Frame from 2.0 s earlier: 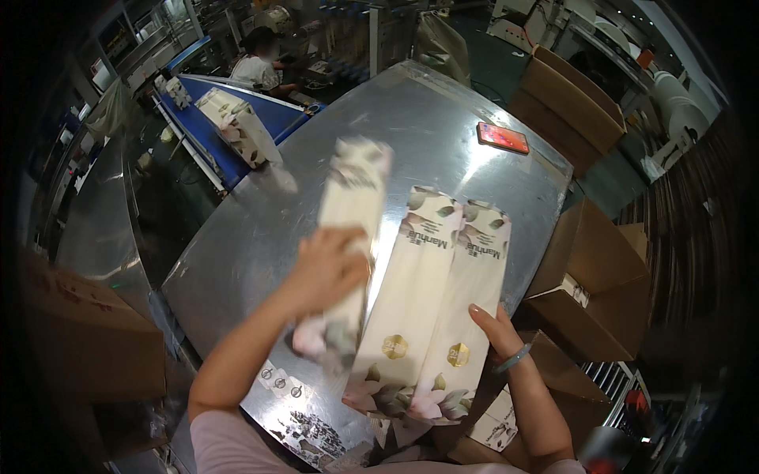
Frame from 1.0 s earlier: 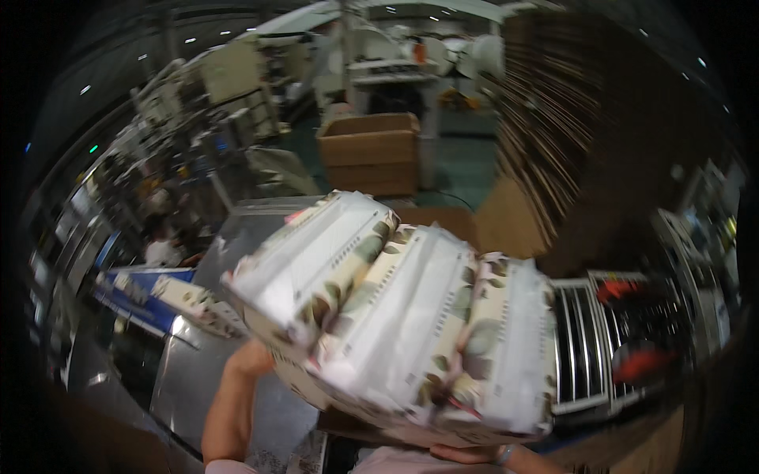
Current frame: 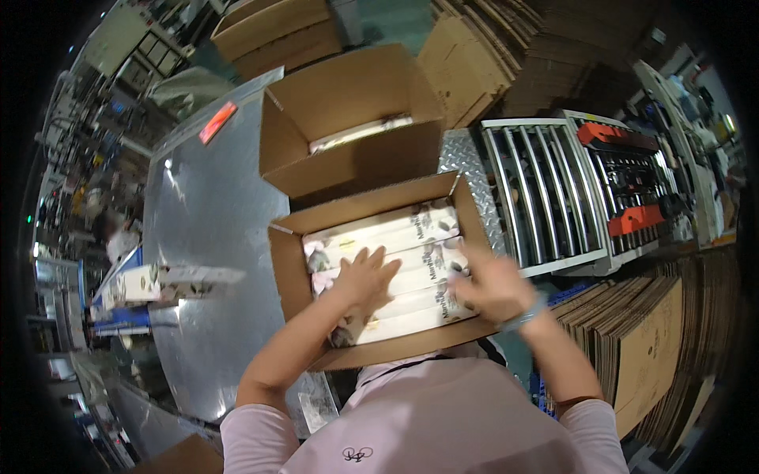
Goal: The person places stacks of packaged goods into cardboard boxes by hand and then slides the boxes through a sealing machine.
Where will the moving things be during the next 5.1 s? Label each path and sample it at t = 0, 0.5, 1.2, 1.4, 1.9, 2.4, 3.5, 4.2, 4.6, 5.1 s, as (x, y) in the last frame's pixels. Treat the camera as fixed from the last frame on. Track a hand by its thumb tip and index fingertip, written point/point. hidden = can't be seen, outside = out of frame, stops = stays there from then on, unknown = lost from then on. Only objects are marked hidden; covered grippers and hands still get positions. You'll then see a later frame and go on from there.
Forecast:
bunch of three floral tissue packs: (389, 273) (381, 244) hidden hidden hidden hidden hidden hidden hidden hidden
brown cardboard box: (379, 270) (385, 261) (447, 253) (515, 207) (504, 198) (477, 213) (657, 172) (657, 172) (657, 172) hidden
brown cardboard box: (646, 350) (646, 350) (646, 350) (646, 350) (646, 350) (646, 350) (646, 350) (638, 341) (669, 336) (444, 281)
left hand: (389, 299)/(394, 259) (368, 266)/(358, 263) (346, 284)/(334, 281) (412, 219)/(405, 218) (397, 204)/(383, 204) (340, 246)/(342, 244) (547, 139)/(532, 140) (453, 217)/(436, 219) (425, 269)/(416, 248) (348, 181)/(275, 184)
right hand: (453, 286)/(461, 249) (428, 271)/(430, 234) (493, 216)/(489, 232) (553, 179)/(547, 192) (535, 188)/(534, 200) (483, 190)/(487, 202) (653, 235)/(658, 227) (594, 365)/(611, 369) (648, 389)/(649, 378) (525, 325)/(515, 287)

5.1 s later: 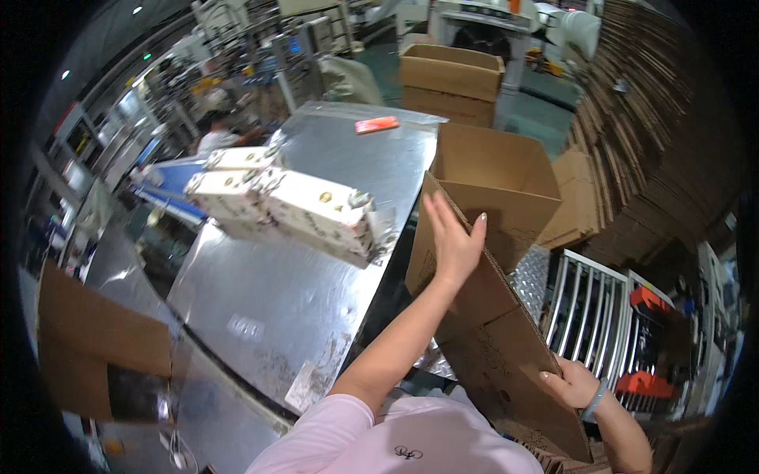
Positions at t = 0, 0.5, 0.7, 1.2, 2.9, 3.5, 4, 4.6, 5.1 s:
brown cardboard box: (498, 326) (476, 309) (453, 306) (463, 294) (457, 273) stops
bunch of three floral tissue packs: (275, 201) (275, 201) (275, 201) (275, 201) (287, 191) (313, 225) (505, 213) (473, 305) (452, 302)
left hand: (485, 217)/(437, 188) (423, 309)/(441, 262) (421, 313)/(415, 290) (462, 288)/(464, 280) (276, 181)/(273, 166) (264, 235)/(267, 227) (367, 210)/(385, 190) (484, 259)/(473, 253) (419, 319)/(432, 280)
right hand: (543, 380)/(544, 355) (566, 309)/(584, 284) (487, 347)/(509, 308) (484, 316)/(501, 283) (324, 185)/(338, 163) (351, 213)/(353, 218) (488, 378)/(491, 333) (527, 388)/(543, 340) (474, 319)/(471, 296)

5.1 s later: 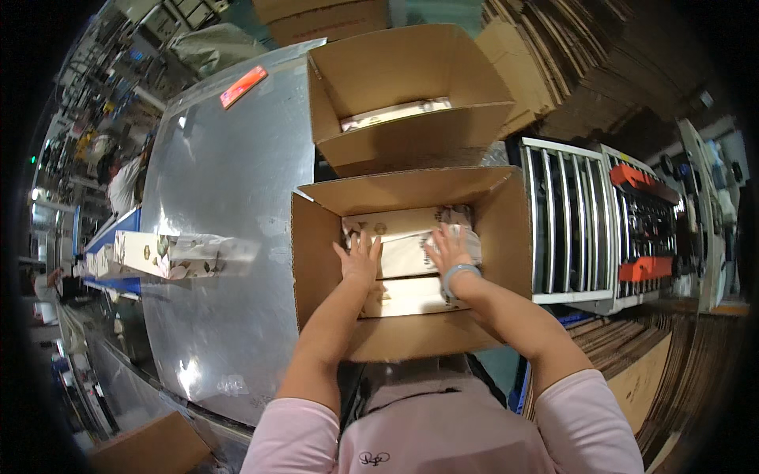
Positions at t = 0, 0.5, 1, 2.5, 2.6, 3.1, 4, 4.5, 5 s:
bunch of three floral tissue packs: (409, 261) (377, 299) (377, 299) (377, 299) (377, 299) hidden hidden hidden hidden
bunch of three floral tissue packs: (148, 255) (150, 261) (170, 251) (226, 287) (206, 250) (437, 269) (403, 268) stops
small clear plastic hook: hidden hidden hidden hidden hidden hidden (217, 397) (204, 392) (262, 339)
left hand: (382, 290)/(376, 239) (217, 208)/(193, 193) (143, 238)/(133, 238) (160, 332)/(167, 303) (149, 371)/(140, 321) (360, 170)/(373, 137) (321, 287)/(320, 260) (208, 391)/(206, 389) (273, 328)/(261, 312)
right hand: (442, 269)/(428, 242) (408, 267)/(408, 252) (244, 268)/(230, 209) (256, 306)/(256, 279) (286, 336)/(278, 303) (472, 431)/(456, 395) (460, 262)/(461, 233) (414, 312)/(401, 280) (381, 269)/(377, 269)

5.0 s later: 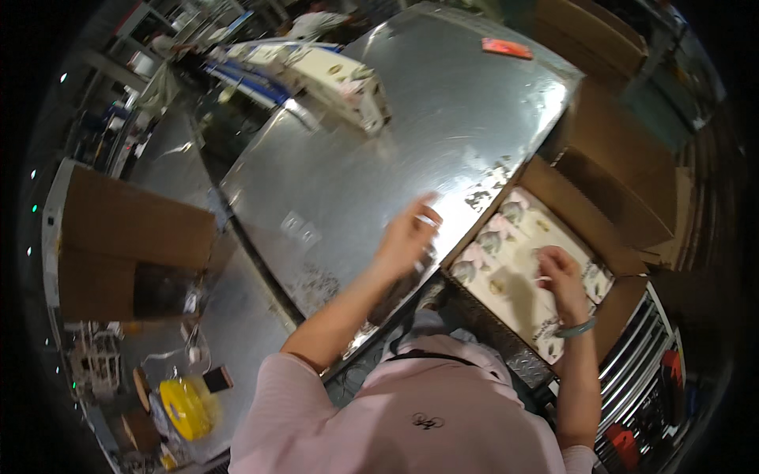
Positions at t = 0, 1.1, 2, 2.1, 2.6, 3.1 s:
brown cardboard box: (546, 267) (546, 267) (542, 267) (540, 270) (527, 269) (581, 327)
small clear plastic hook: (426, 222) (532, 249) (551, 249) (551, 249) hidden hidden
left hand: (427, 224)/(426, 205) (534, 232)/(536, 231) (528, 226)/(524, 188) (526, 267)/(523, 225) (504, 255)/(520, 244) (534, 283)/(520, 269)
right hand: (542, 260)/(537, 257) (619, 330)/(628, 323) (536, 374)/(578, 330) (521, 360)/(547, 311) (586, 317)/(580, 316) (645, 340)/(638, 343)

